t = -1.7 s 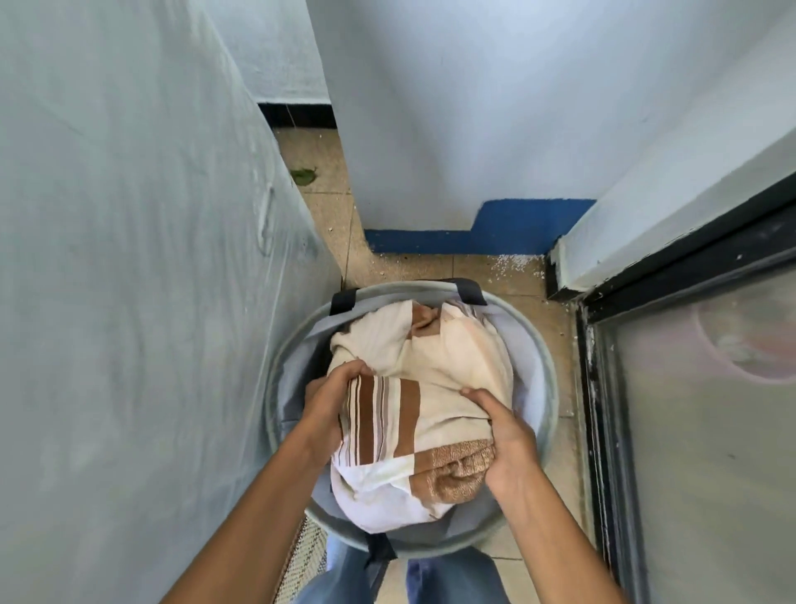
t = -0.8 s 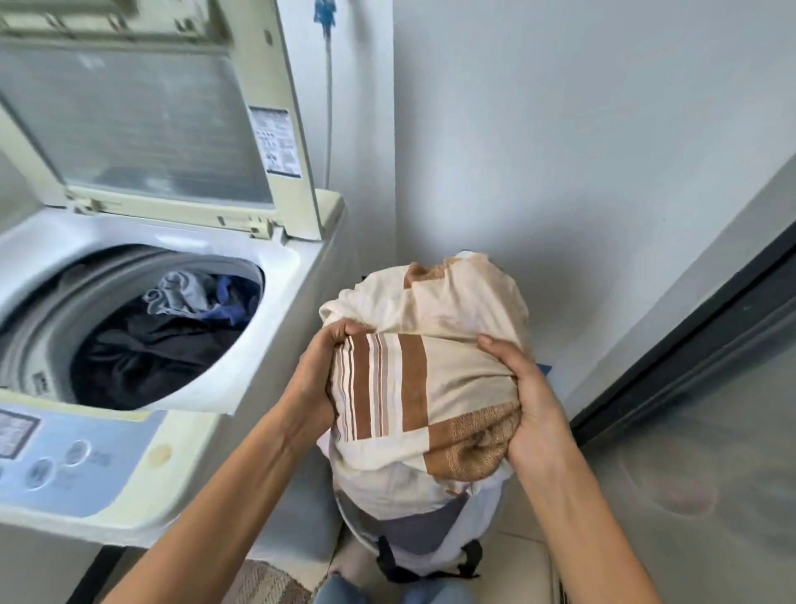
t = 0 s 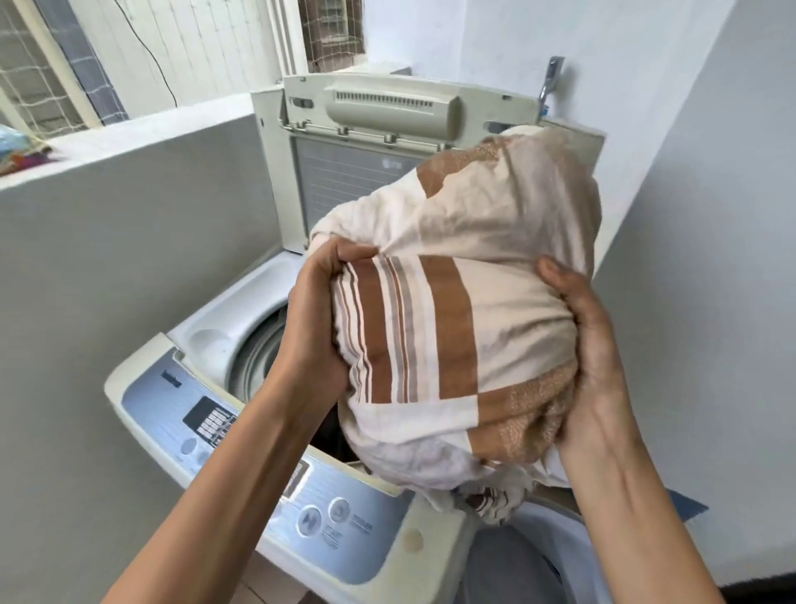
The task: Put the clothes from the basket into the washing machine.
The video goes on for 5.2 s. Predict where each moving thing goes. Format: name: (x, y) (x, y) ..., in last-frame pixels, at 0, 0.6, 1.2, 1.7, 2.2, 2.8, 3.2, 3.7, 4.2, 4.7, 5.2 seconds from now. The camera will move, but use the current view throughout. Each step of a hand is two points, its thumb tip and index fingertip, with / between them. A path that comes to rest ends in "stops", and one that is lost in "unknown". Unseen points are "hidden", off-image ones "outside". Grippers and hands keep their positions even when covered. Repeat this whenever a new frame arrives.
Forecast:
beige and brown striped sheet: (454, 318) (349, 339) (350, 375) (367, 399) (369, 412) (358, 390) (362, 400) (365, 392) stops
grey fabric laundry basket: (529, 560) (529, 560) (529, 560) (529, 560) (529, 560) (529, 560) (529, 560) (529, 560) (529, 560) (529, 560) (542, 601)
left hand: (377, 254)/(382, 257) (303, 300)/(304, 300) (334, 339)/(326, 348) (351, 378)/(331, 366) (352, 390)/(333, 377) (388, 380)/(405, 351) (390, 395)/(402, 366) (403, 375)/(428, 342) (592, 461)/(638, 428) (545, 564)/(553, 527) (479, 555)/(492, 516)
right hand: (530, 267)/(506, 267) (386, 324)/(383, 325) (380, 373)/(375, 377) (394, 400)/(392, 399) (380, 406)/(415, 394) (340, 424)/(344, 408) (342, 440)/(344, 425) (408, 392)/(395, 375) (625, 504)/(610, 462) outside/(655, 601) outside

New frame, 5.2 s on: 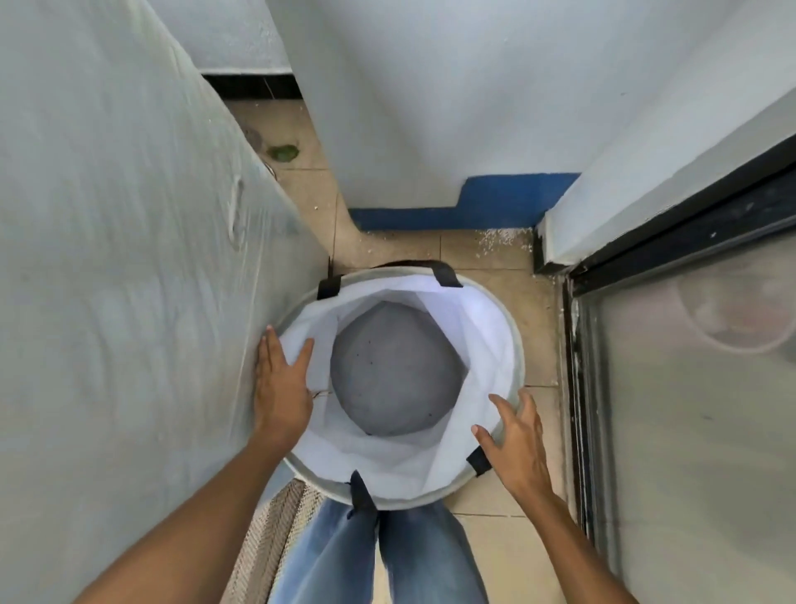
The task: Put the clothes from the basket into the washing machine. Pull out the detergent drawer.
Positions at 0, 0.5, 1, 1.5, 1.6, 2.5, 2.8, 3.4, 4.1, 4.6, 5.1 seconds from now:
grey fabric laundry basket: (398, 384) (407, 350) (410, 310) (411, 317) (410, 328) (410, 328) (410, 328) (410, 328) (410, 328) (410, 328) hidden
left hand: (299, 386)/(302, 331) (281, 325)/(283, 282) (302, 302)/(287, 256) (309, 305)/(304, 262) (312, 310)/(307, 267) (135, 452)/(68, 293) unknown
right hand: (478, 427)/(492, 396) (520, 374)/(533, 339) (491, 353)/(513, 313) (476, 362)/(504, 316) (479, 360)/(507, 313) (131, 427)/(101, 234) unknown

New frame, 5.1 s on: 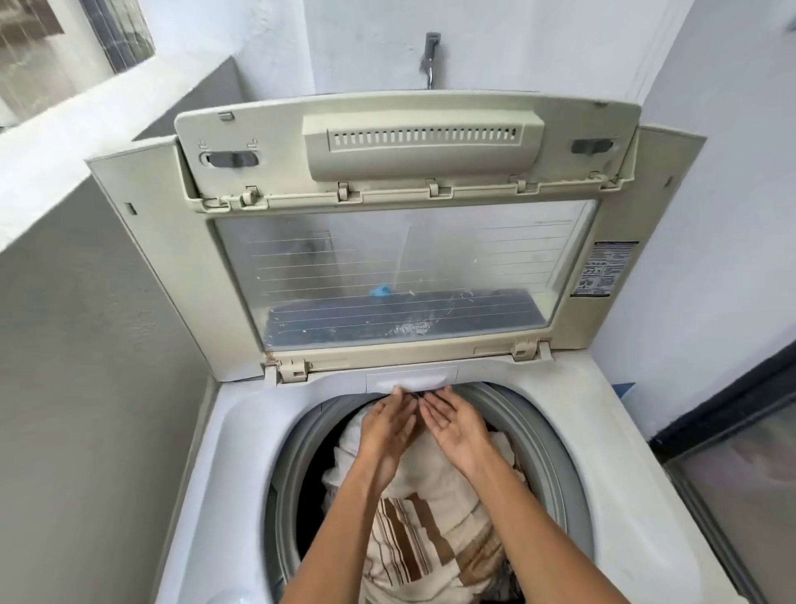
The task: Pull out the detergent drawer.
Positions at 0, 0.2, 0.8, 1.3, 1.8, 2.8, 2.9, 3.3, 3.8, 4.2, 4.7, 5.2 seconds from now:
white detergent drawer: (412, 380) (411, 379) (412, 379) (412, 380) (414, 386) (418, 400) (418, 400) (416, 397) stops
left hand: (402, 393)/(408, 394) (397, 386)/(402, 389) (396, 386)/(396, 386) (396, 385)/(397, 385) (397, 398)/(398, 396) (396, 421)/(404, 419) (396, 422)/(404, 419) (395, 424)/(403, 418) (397, 422)/(402, 417) (392, 425)/(404, 421) (405, 445)/(372, 440) (374, 469)/(326, 429)
right hand: (439, 391)/(431, 391) (432, 377)/(427, 381) (430, 379)/(427, 382) (428, 381)/(426, 382) (435, 394)/(430, 395) (444, 418)/(435, 417) (444, 419)/(435, 417) (437, 420)/(432, 418) (436, 421)/(432, 414) (437, 425)/(434, 422) (429, 447)/(428, 437) (384, 485)/(373, 429)

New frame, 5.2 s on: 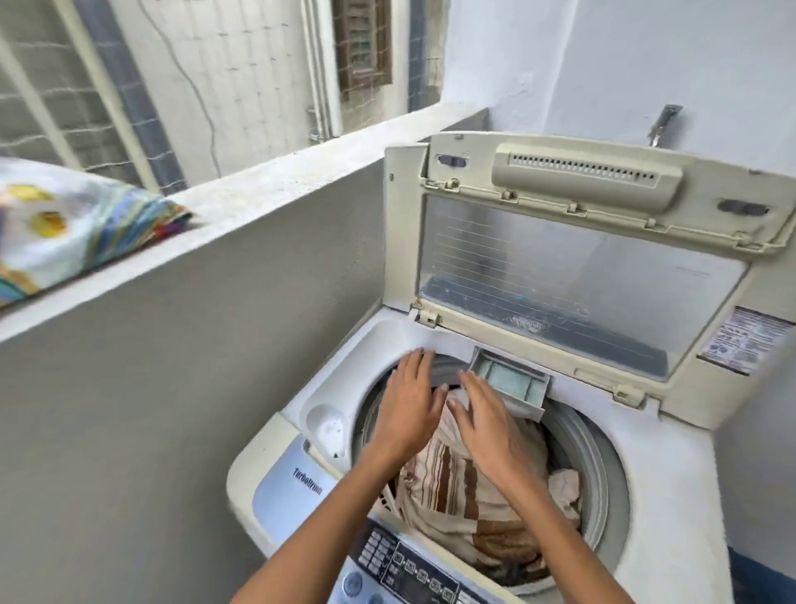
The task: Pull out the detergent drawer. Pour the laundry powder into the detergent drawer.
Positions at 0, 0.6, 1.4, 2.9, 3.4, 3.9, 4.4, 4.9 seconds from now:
colourful laundry powder bag: (75, 230) (75, 230) (118, 230) (81, 235) (117, 231) (80, 244) outside outside
left hand: (447, 379)/(430, 341) (164, 355)/(153, 290) outside outside outside outside (18, 351)/(62, 328) (125, 303)/(163, 290)
right hand: (448, 397)/(459, 365) (214, 361)/(225, 302) outside (22, 247)/outside (190, 208)/(174, 206) (173, 217)/(151, 216) (80, 192)/(48, 189) (111, 234)/(103, 228)

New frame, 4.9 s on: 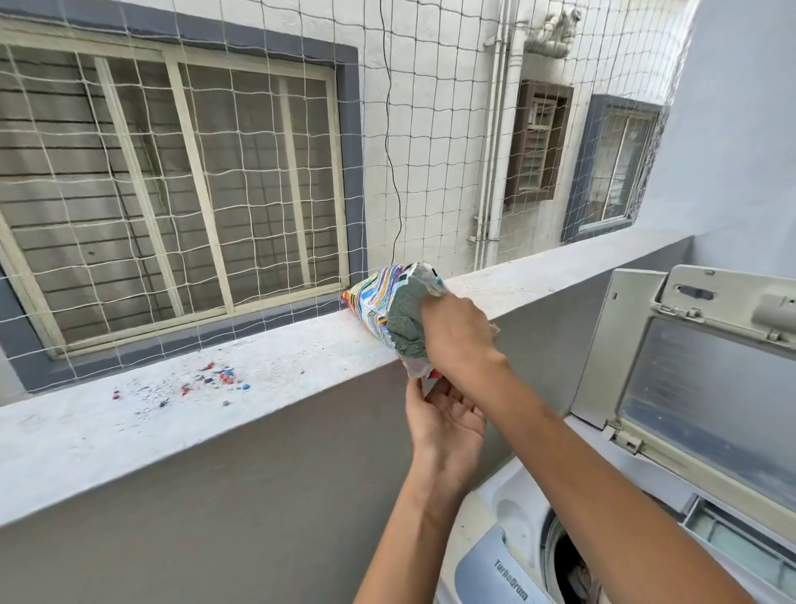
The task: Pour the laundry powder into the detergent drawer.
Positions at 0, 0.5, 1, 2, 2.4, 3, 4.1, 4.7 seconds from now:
small white plastic spoon: hidden hidden hidden (399, 313) (425, 318) (505, 336) outside outside
left hand: (431, 366)/(457, 362) (434, 363)/(457, 356) (435, 359)/(465, 358) (417, 378)/(476, 365) (447, 383)/(492, 374) (503, 383)/(547, 370) (715, 457)/(772, 463) (755, 507)/outside
right hand: (446, 318)/(433, 311) (442, 316)/(425, 310) (393, 310)/(408, 307) (409, 301)/(414, 303) (447, 316)/(452, 317) (545, 341)/(553, 335) outside outside

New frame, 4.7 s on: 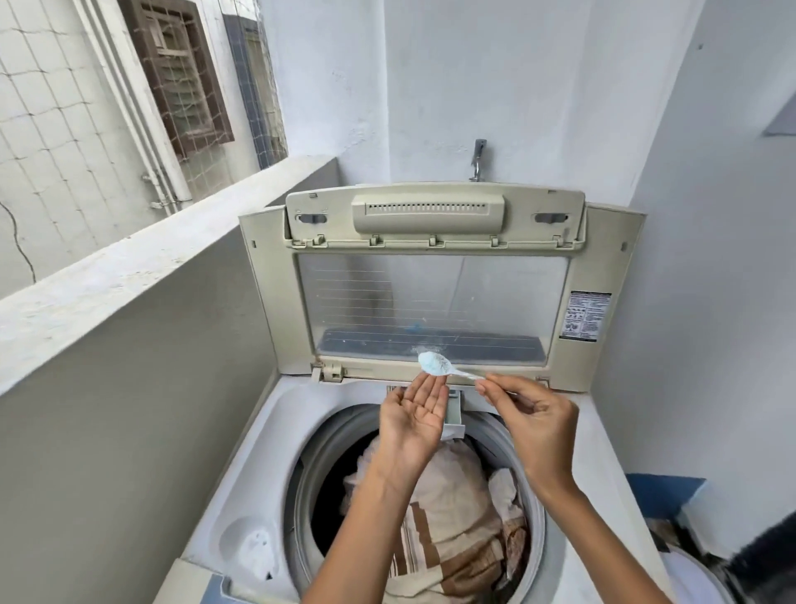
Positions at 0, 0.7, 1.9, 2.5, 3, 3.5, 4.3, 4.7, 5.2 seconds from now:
small white plastic spoon: (448, 367) (437, 404) (427, 383) (323, 385) outside outside hidden hidden hidden
left hand: (408, 386)/(438, 372) (401, 424)/(426, 417) (387, 408)/(415, 397) (299, 403)/(328, 385) (77, 488)/(132, 438) outside outside outside outside
right hand: (481, 387)/(486, 372) (459, 416)/(459, 406) (461, 385)/(460, 384) (376, 389)/(375, 377) (125, 464)/(137, 450) outside outside outside outside

